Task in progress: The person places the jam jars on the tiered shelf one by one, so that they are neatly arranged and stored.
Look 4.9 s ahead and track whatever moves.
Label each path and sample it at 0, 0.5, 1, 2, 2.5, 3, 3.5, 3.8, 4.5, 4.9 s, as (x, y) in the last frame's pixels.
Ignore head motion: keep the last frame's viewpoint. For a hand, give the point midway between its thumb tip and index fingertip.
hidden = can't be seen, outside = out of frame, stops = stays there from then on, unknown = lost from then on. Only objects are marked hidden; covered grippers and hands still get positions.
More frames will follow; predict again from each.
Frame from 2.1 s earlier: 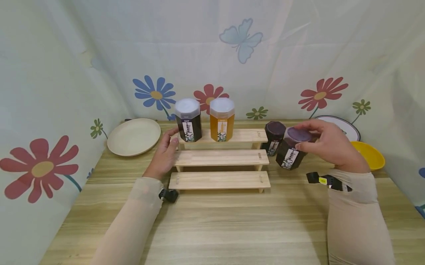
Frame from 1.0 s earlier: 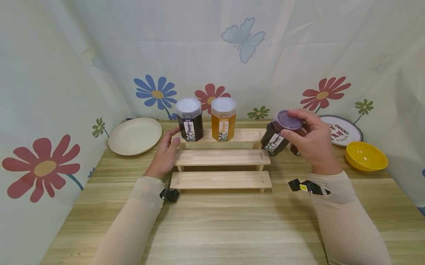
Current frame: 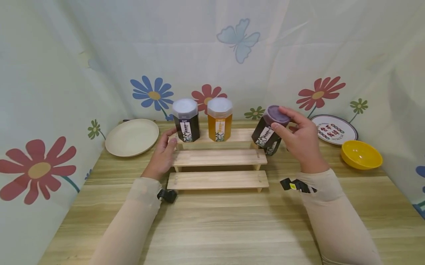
dark jam jar with light purple lid: (270, 128) (267, 125) (264, 123) (263, 123) (258, 122) (252, 121) (250, 121) (247, 120) stops
right hand: (270, 116) (265, 111) (262, 110) (262, 110) (259, 109) (255, 108) (254, 110) (251, 110) (250, 109) (263, 104)

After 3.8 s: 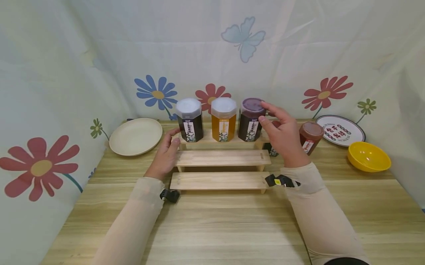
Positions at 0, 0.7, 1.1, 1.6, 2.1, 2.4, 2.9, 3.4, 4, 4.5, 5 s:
dark jam jar with dark purple lid: (272, 149) (272, 149) (272, 149) (272, 149) (272, 149) (272, 149) (272, 149) (272, 149) (272, 149) (276, 140) (276, 142)
right hand: (256, 110) (255, 109) (268, 104) (288, 97) (294, 97) (290, 102) (287, 107) (279, 115) (270, 125) (269, 129) (269, 131)

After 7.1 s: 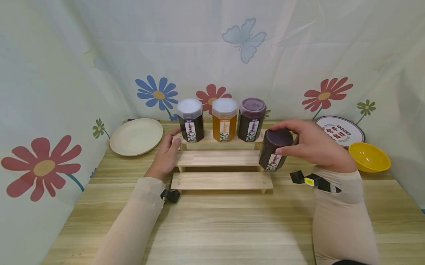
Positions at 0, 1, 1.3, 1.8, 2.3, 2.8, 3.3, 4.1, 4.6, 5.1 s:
dark jam jar with dark purple lid: (275, 149) (270, 148) (266, 148) (260, 148) (256, 148) (250, 148) (244, 149) (232, 149) (231, 149) (228, 149)
right hand: (268, 140) (267, 138) (262, 139) (257, 139) (252, 139) (248, 140) (241, 140) (228, 140) stops

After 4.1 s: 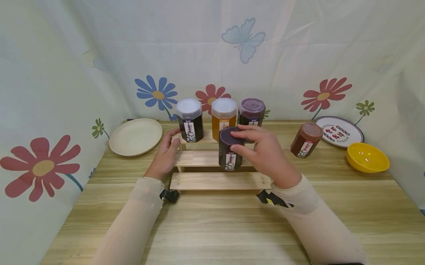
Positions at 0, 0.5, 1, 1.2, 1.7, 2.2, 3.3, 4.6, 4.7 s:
dark jam jar with dark purple lid: (231, 149) (230, 149) (227, 149) (225, 148) (220, 148) (218, 148) (209, 147) stops
right hand: (227, 140) (232, 141) (229, 141) (227, 141) (221, 142) (221, 147) (212, 154) stops

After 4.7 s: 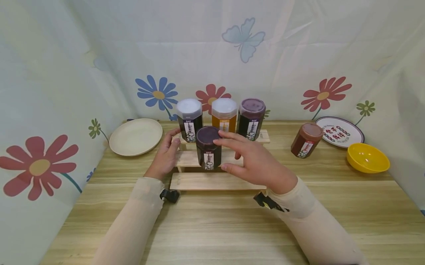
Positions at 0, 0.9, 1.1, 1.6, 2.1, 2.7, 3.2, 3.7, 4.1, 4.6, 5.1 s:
red jam jar: (306, 141) (306, 141) (306, 141) (306, 141) (306, 141) (305, 141) (303, 143) (303, 144) (300, 144) (294, 146) (280, 150)
right hand: (213, 154) (213, 153) (219, 148) (267, 123) (297, 119) (301, 131) (299, 131) (299, 132) (296, 130) (288, 134) (276, 140)

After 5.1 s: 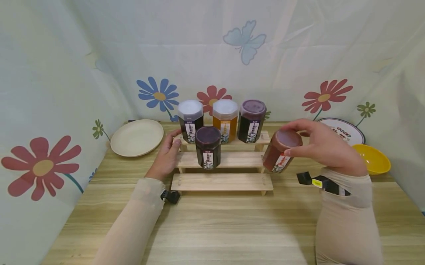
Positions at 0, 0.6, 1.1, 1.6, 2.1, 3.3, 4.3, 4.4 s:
red jam jar: (281, 150) (270, 149) (272, 150) (267, 149) (258, 149) (248, 148) (241, 148) (241, 148)
right hand: (277, 141) (265, 139) (271, 141) (264, 139) (255, 140) (249, 141) (242, 141) (242, 141)

